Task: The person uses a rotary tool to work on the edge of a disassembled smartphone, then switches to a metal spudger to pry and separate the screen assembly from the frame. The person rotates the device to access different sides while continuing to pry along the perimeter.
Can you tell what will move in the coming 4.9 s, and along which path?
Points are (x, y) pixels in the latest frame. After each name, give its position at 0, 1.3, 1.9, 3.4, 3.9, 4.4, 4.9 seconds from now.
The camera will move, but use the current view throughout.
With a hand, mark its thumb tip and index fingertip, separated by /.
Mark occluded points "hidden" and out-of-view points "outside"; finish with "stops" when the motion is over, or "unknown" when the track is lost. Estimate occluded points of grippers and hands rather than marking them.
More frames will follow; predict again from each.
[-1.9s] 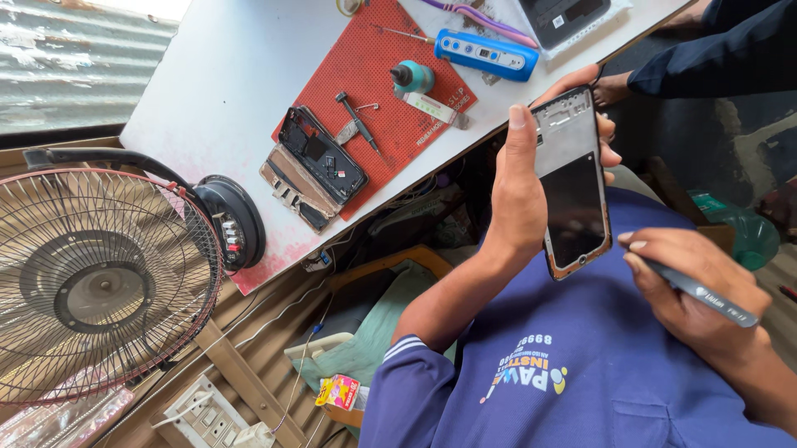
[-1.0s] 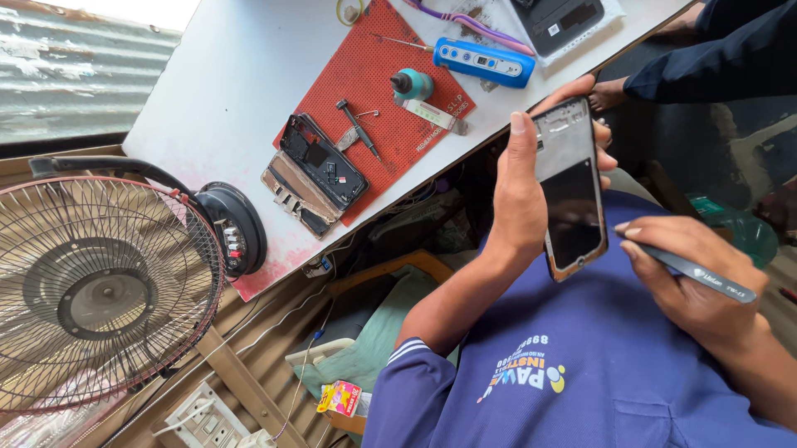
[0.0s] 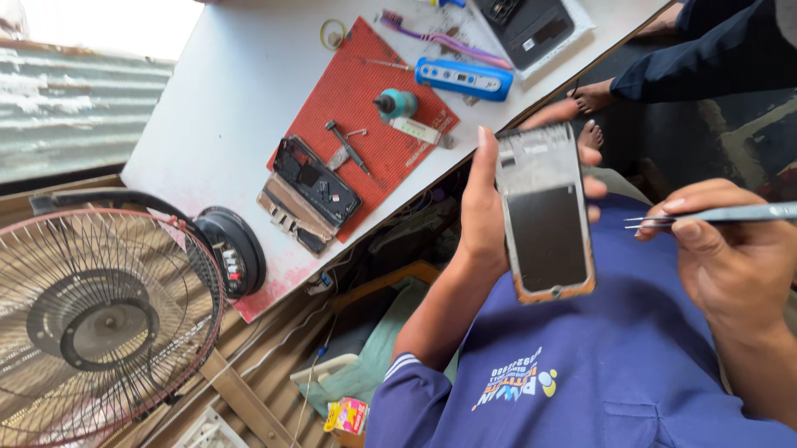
disassembled smartphone frame: (545, 213) (556, 226) (541, 221) (532, 204) (531, 203) (533, 203) (525, 200)
black metal tweezers: (716, 217) (695, 279) (681, 287) (677, 265) (683, 250) stops
left hand: (476, 127)/(566, 125) (496, 149)/(579, 145) (476, 145)/(559, 138) (458, 140)/(539, 119) (453, 145)/(535, 121) (455, 145)/(537, 121) (438, 154)/(519, 123)
right hand: (684, 220)/(673, 216) (623, 271)/(627, 248) (614, 279)/(617, 256) (621, 264)/(620, 253) (638, 256)/(636, 254) (630, 260)/(625, 248) (640, 256)/(641, 247)

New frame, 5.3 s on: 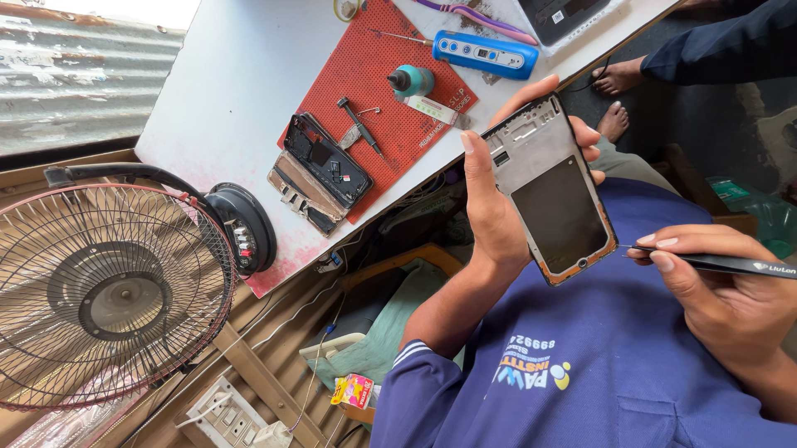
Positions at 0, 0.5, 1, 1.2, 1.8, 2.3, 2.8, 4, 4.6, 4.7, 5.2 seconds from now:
disassembled smartphone frame: (549, 189) (549, 187) (548, 187) (551, 187) (553, 189) (549, 192) (552, 192) (570, 215) (561, 233) (556, 237) (550, 243)
black metal tweezers: (712, 261) (713, 257) (716, 267) (716, 270) (721, 280) (718, 276) (722, 234) (679, 218) (741, 227) (722, 246) (693, 306)
left hand: (458, 138)/(548, 104) (455, 139)/(545, 102) (453, 144)/(546, 103) (459, 144)/(551, 104) (455, 156)/(546, 107) (451, 162)/(541, 110) (449, 180)/(534, 117) (502, 253)/(547, 147) (481, 169)/(553, 146) (479, 175)/(546, 149) (478, 192)/(521, 160)
right hand: (664, 254)/(666, 241) (671, 251)/(679, 239) (670, 258)/(674, 246) (660, 252)/(673, 240) (658, 257)/(675, 243) (661, 252)/(679, 241) (677, 230)/(681, 222) (631, 210)/(639, 213) (728, 244)/(690, 238) (699, 240)/(666, 237) (665, 313)/(652, 291)

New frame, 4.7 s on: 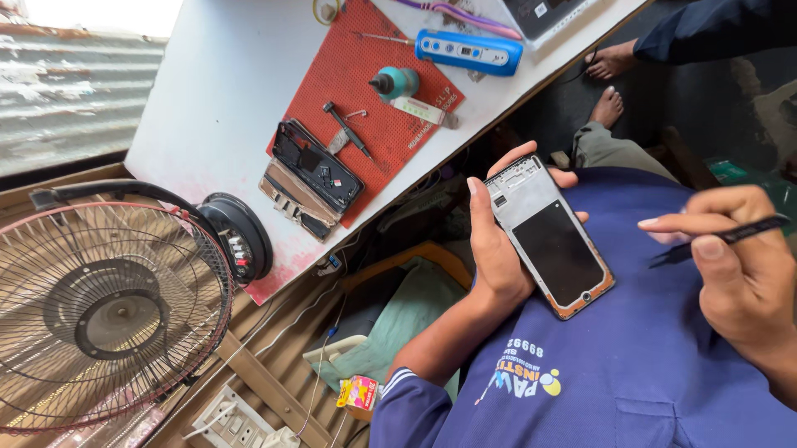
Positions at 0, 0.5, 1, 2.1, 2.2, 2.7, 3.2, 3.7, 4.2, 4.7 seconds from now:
disassembled smartphone frame: (549, 236) (543, 243) (546, 247) (554, 252) stops
black metal tweezers: (720, 239) (693, 300) (689, 316) (659, 304) (675, 319) (671, 294) (665, 296) (669, 285) (671, 300) (658, 293)
left hand: (467, 177)/(535, 147) (467, 195)/(510, 159) (474, 198)/(511, 164) (491, 201)/(528, 172) (493, 200)/(530, 173) (500, 211)/(528, 170) (491, 206)/(526, 175) (495, 206)/(529, 173) (495, 204)/(530, 173) (486, 201)/(525, 175)
right hand: (695, 234)/(663, 230) (665, 307)/(650, 286) (655, 322)/(642, 294) (643, 319)/(628, 290) (638, 326)/(622, 302) (644, 294)/(633, 274) (633, 305)/(619, 278) (638, 287)/(626, 266) (635, 301)/(628, 289) (635, 308)/(622, 279)

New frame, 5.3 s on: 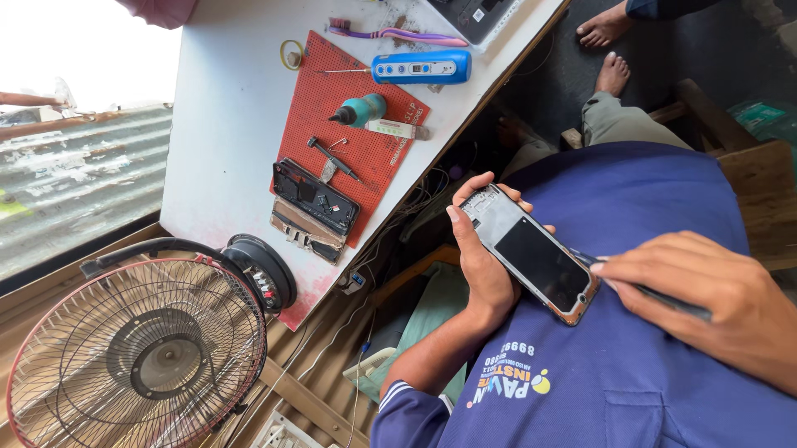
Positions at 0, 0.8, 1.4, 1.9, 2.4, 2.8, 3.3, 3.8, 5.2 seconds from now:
disassembled smartphone frame: (528, 254) (520, 244) (535, 229) (550, 233) (550, 231) (550, 230) (556, 227) (550, 229) (601, 248)
black metal tweezers: (643, 287) (686, 253) (698, 237) (703, 249) (711, 245) (714, 256) (690, 248) (710, 265) (653, 237)
left hand: (449, 209)/(490, 177) (415, 276)/(433, 189) (410, 261)/(432, 168) (427, 254)/(458, 162) (427, 250)/(458, 161) (428, 238)/(466, 155) (433, 234)/(472, 150) (427, 233)/(467, 148) (497, 299)/(495, 179)
right hand: (629, 298)/(612, 272) (656, 254)/(649, 223) (655, 239)/(654, 210) (654, 238)/(663, 225) (662, 238)/(664, 220) (660, 244)/(673, 218) (650, 240)/(663, 220) (651, 252)/(657, 229) (617, 224)/(630, 203)

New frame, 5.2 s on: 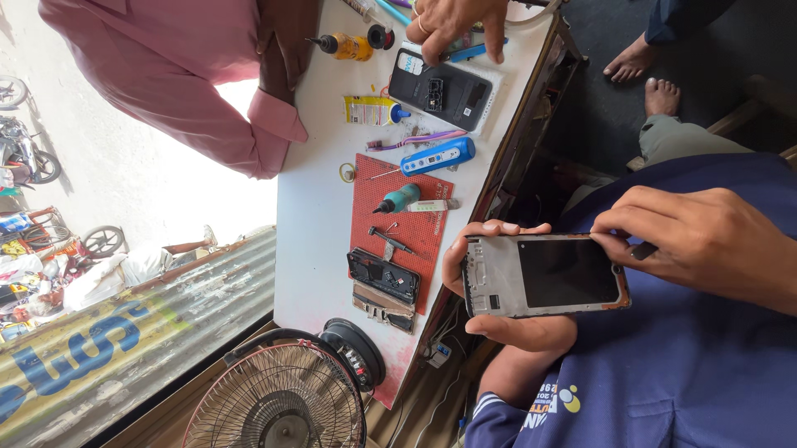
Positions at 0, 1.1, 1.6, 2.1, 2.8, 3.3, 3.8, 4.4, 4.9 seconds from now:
disassembled smartphone frame: (545, 275) (534, 268) (538, 266) (536, 267) (536, 263) (525, 259) (529, 260) (531, 262) (558, 264)
black metal tweezers: (643, 250) (627, 217) (637, 229) (644, 228) (638, 221) (672, 214) (643, 210) (707, 191) (707, 185)
left hand: (466, 330)/(457, 241) (438, 309)/(448, 227) (442, 306)/(455, 225) (443, 305)/(456, 224) (432, 292)/(455, 215) (428, 288)/(447, 216) (430, 283)/(453, 211) (426, 252)/(457, 195) (448, 235)/(498, 184)
right hand: (606, 246)/(609, 225) (576, 234)/(582, 224) (593, 245)/(589, 228) (604, 252)/(612, 233) (593, 232)/(601, 234) (618, 234)/(600, 218) (600, 232)/(602, 238) (674, 191)/(646, 189) (698, 196)/(684, 188)

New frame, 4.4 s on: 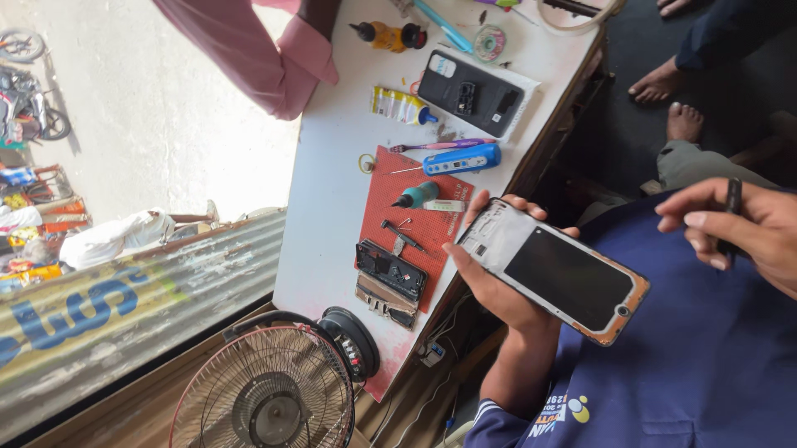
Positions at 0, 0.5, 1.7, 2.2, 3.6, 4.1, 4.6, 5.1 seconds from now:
disassembled smartphone frame: (552, 270) (577, 276) (621, 320) (632, 322) (630, 305) (636, 270) (570, 309) (589, 312)
black metal tweezers: (731, 218) (731, 212) (671, 251) (685, 265) (704, 198) (717, 189) (756, 227) (663, 221)
left hand: (443, 248)/(483, 193) (466, 233)/(525, 187) (554, 229)/(640, 230) (575, 239)/(634, 245) (579, 213)/(656, 243) (511, 235)/(582, 246) (542, 262)/(538, 227) (568, 257)/(577, 222)
right hand: (697, 215)/(668, 210) (720, 222)/(706, 212) (648, 265)/(627, 243) (642, 280)/(615, 263) (689, 219)/(674, 194) (682, 213)/(687, 191) (710, 228)/(693, 201) (622, 233)/(617, 216)

